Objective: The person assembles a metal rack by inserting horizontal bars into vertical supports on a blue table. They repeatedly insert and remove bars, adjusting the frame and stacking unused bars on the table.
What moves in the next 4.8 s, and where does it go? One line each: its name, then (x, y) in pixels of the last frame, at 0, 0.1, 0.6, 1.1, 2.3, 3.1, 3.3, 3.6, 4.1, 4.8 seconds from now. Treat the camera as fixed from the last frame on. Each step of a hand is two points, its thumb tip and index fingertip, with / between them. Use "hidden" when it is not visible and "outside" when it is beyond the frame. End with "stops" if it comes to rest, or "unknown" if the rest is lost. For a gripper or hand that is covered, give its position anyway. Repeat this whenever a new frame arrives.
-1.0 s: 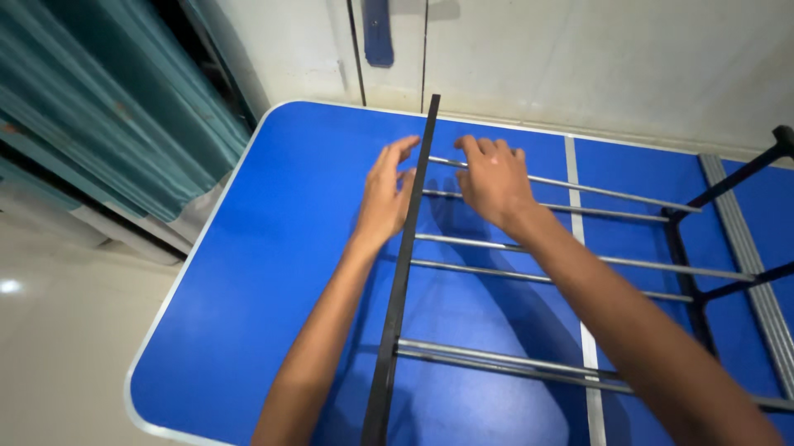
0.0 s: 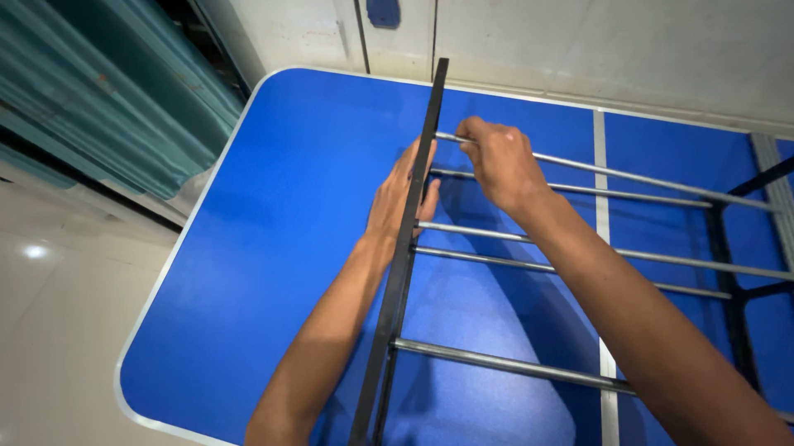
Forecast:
silver metal rod: (605, 171) (607, 186) (610, 162) (608, 190) outside outside outside outside outside outside
left hand: (435, 184)/(430, 138) (432, 184)/(429, 138) (432, 183)/(431, 139) (432, 182)/(427, 139) outside outside outside outside outside outside
right hand: (462, 144)/(463, 132) (464, 145)/(461, 140) (457, 142)/(457, 133) (459, 142)/(468, 144) outside outside outside outside outside outside

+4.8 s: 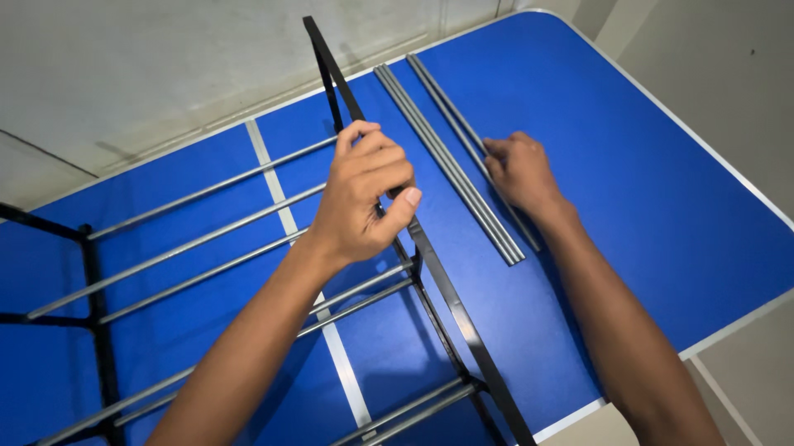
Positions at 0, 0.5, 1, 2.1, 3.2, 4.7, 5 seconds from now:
silver metal rod: (470, 140) (450, 153) (443, 156) hidden hidden hidden hidden
left hand: (419, 196)/(403, 199) (414, 204)/(399, 202) (416, 203)/(399, 204) (336, 136)/(327, 107) (367, 187)/(361, 181) (371, 198)/(365, 182) (371, 205)/(367, 181)
right hand: (488, 159)/(484, 140) (443, 190)/(454, 150) (437, 195)/(439, 160) (434, 189)/(435, 159) (410, 148)/(393, 123) (370, 158)/(366, 128) (378, 161)/(345, 122)

